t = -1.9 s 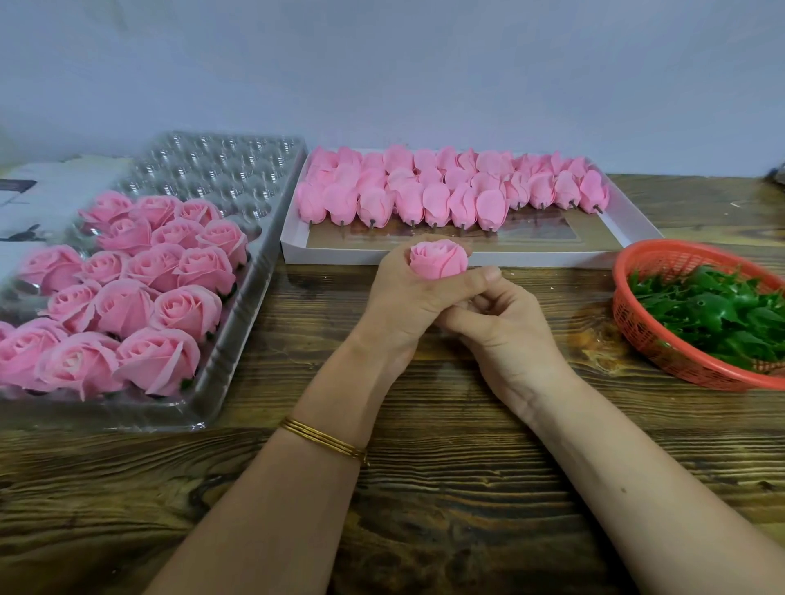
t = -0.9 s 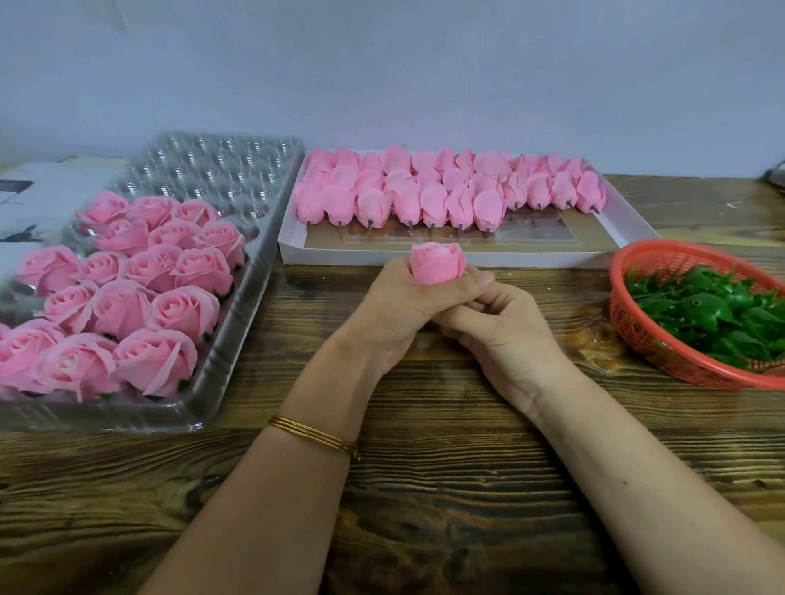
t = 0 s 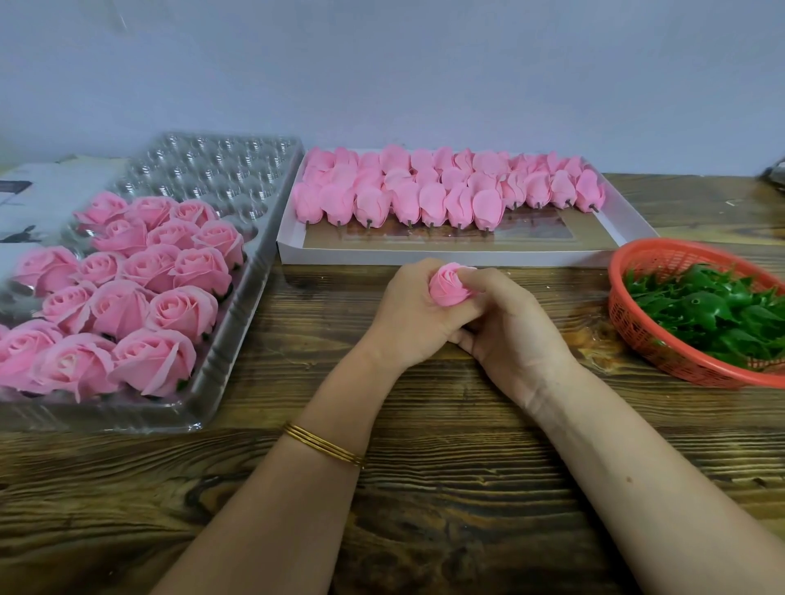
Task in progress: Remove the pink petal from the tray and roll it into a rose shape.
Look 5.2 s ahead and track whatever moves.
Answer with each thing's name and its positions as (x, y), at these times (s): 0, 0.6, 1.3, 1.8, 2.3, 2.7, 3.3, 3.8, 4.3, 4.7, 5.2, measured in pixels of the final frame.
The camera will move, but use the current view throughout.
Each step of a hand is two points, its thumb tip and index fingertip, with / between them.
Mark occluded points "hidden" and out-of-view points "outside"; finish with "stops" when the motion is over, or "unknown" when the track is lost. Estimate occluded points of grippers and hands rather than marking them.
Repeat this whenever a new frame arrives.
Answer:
pink artificial rose bud: (450, 283) (431, 262) (424, 261) (425, 259) (429, 263) (427, 263) (428, 267) (422, 265) (428, 261) (431, 261) (435, 262)
left hand: (491, 297)/(476, 295) (476, 261)/(459, 278) (473, 253)/(470, 272) (474, 252)/(467, 277) (479, 267)/(470, 282) (475, 263)/(472, 273) (489, 257)/(489, 280) (467, 260)/(468, 276) (477, 270)/(466, 271) (483, 274)/(473, 285) (479, 270)/(476, 282)
right hand: (448, 276)/(433, 277) (425, 320)/(431, 299) (423, 306)/(421, 295) (437, 294)/(432, 298) (423, 310)/(425, 300) (422, 302)/(422, 307) (427, 303)/(422, 304) (428, 310)/(421, 296) (429, 300)/(422, 297) (425, 310)/(426, 299) (423, 315)/(423, 300)

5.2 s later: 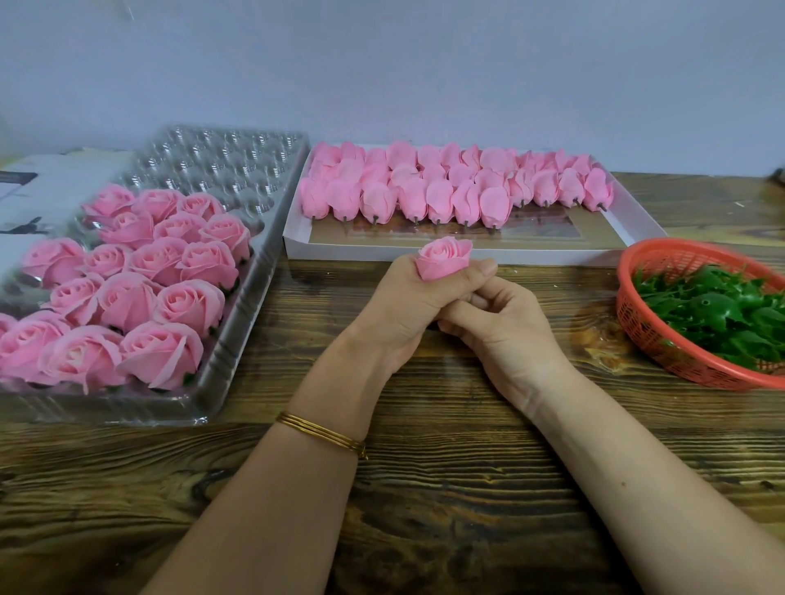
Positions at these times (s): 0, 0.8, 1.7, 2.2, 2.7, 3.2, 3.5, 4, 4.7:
pink artificial rose bud: (443, 259) (454, 280) (429, 258) (437, 258) stops
left hand: (487, 268)/(483, 280) (477, 291)/(473, 281) (471, 252)/(454, 270) (486, 260)/(472, 268) (486, 260)/(474, 276) (483, 263)/(480, 270) (485, 275)/(481, 284) (484, 269)/(471, 274) (486, 271)/(482, 271)
right hand: (430, 312)/(430, 297) (449, 274)/(456, 272) (447, 317)/(450, 289) (427, 307)/(437, 288) (424, 311)/(437, 291) (429, 311)/(448, 309) (425, 307)/(438, 274) (421, 309)/(440, 262) (426, 306)/(436, 272)

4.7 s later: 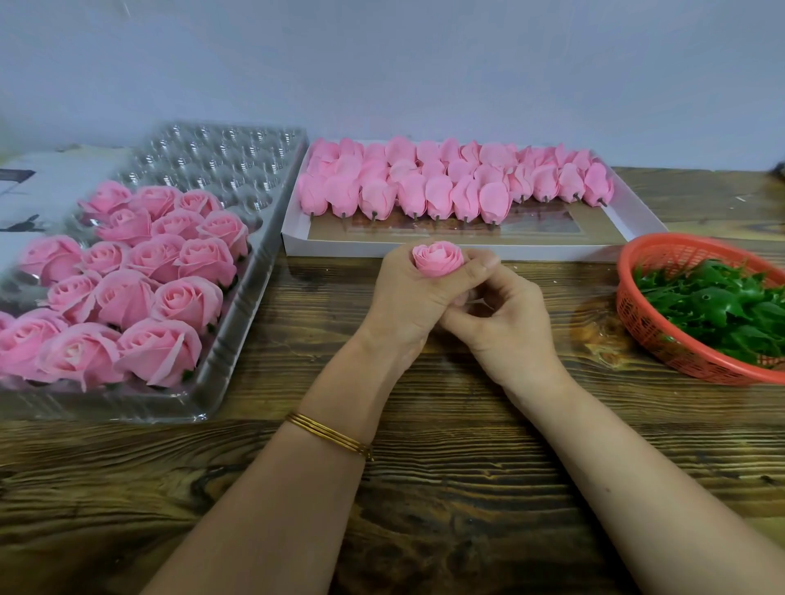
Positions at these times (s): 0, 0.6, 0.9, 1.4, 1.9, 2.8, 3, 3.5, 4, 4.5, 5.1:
pink artificial rose bud: (437, 259) (435, 259) (434, 259) (451, 279) (454, 283) (428, 255) (427, 253) (430, 255) (427, 256) (428, 255) (433, 257)
left hand: (485, 267)/(481, 267) (485, 266)/(473, 268) (488, 265)/(478, 270) (482, 286)/(467, 286) (489, 287)/(475, 288) (480, 252)/(449, 262) (480, 254)/(462, 254) (480, 256)/(469, 254) (471, 249)/(463, 248) (473, 250)/(471, 250) (468, 250)/(459, 240)
right hand: (425, 302)/(435, 268) (429, 301)/(438, 273) (430, 301)/(444, 278) (455, 260)/(470, 260) (457, 264)/(467, 263) (424, 310)/(434, 289) (425, 302)/(433, 295) (421, 308)/(428, 297) (417, 314)/(436, 295) (420, 311)/(427, 293) (460, 276)/(446, 280)

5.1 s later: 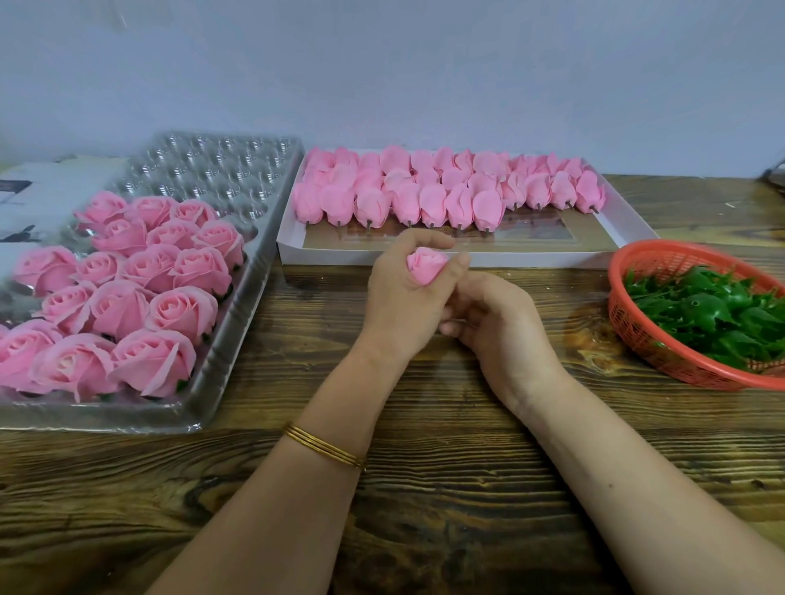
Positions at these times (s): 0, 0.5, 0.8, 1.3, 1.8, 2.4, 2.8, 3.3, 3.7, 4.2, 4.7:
pink artificial rose bud: (427, 265) (450, 289) (446, 293) (419, 265) (418, 263) (426, 267) (419, 270) (417, 271) (426, 271) (417, 267) (397, 263)
left hand: (461, 258)/(452, 248) (482, 296)/(480, 259) (468, 298)/(478, 265) (457, 255)/(449, 254) (458, 248)/(454, 247) (482, 278)/(466, 256) (472, 257)/(455, 276) (464, 239)/(451, 270) (468, 301)/(467, 271) (471, 262)/(455, 289) (433, 235)/(434, 260)
right hand: (453, 284)/(440, 288) (452, 273)/(437, 280) (443, 278)/(447, 286) (454, 288)/(444, 287) (417, 307)/(408, 283) (425, 298)/(416, 293) (423, 297)/(418, 298) (413, 312)/(412, 296) (426, 308)/(411, 296) (427, 301)/(417, 294) (430, 295)/(421, 294)

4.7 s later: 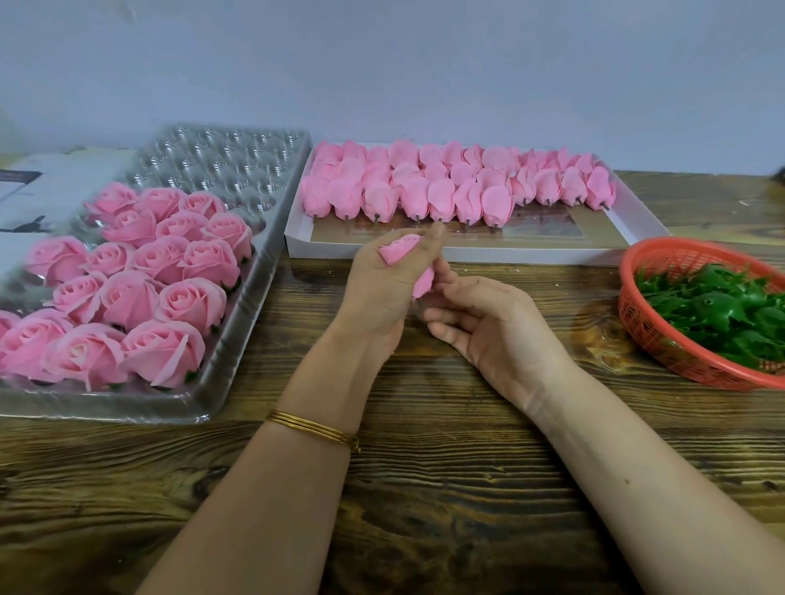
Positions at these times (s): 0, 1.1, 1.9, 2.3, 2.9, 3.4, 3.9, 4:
pink artificial rose bud: (406, 258) (438, 282) (440, 286) (446, 290) (423, 277) (429, 279) (431, 276) (428, 273)
left hand: (443, 230)/(443, 254) (473, 248)/(486, 279) (470, 256)/(482, 286) (466, 258)/(479, 290) (440, 229)/(457, 262) (452, 237)/(460, 270) (463, 236)/(472, 274) (472, 240)/(472, 280)
right hand: (439, 290)/(430, 289) (459, 256)/(452, 265) (459, 268)/(448, 281) (459, 296)/(450, 295) (468, 285)/(443, 280) (447, 289)/(449, 267) (434, 289)/(448, 268) (433, 288)/(448, 269)

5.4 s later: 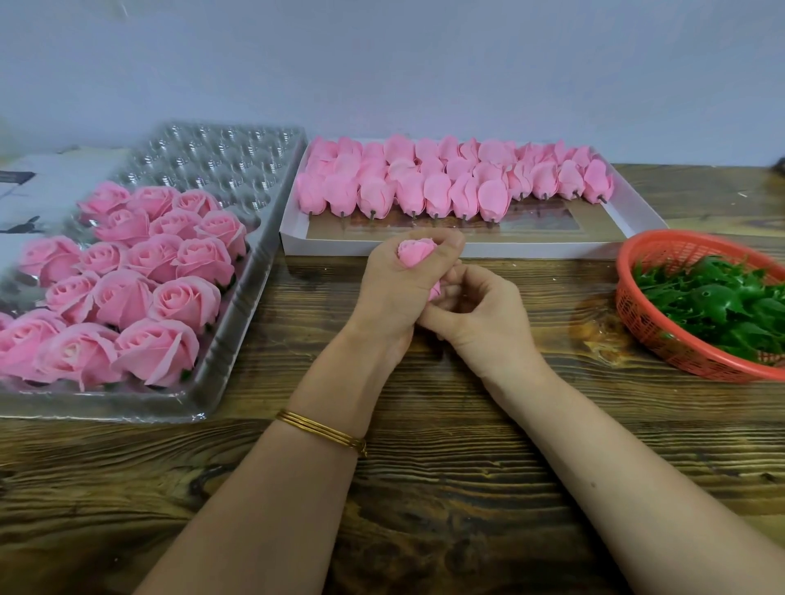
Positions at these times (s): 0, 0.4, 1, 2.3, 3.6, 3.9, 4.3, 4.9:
pink artificial rose bud: (417, 255) (414, 252) (439, 273) (418, 253) (420, 254) (423, 256) stops
left hand: (460, 241)/(457, 245) (459, 247)/(452, 239) (466, 282)/(467, 248) (466, 245)/(456, 232) (470, 253)/(460, 234) (471, 256)/(462, 234) (469, 252)/(463, 238) (473, 258)/(467, 238)
right hand: (404, 307)/(423, 290) (423, 304)/(427, 297) (440, 259)/(428, 264) (415, 300)/(430, 304) (415, 306)/(430, 301) (409, 303)/(416, 277) (407, 309)/(415, 275) (411, 310)/(428, 281)

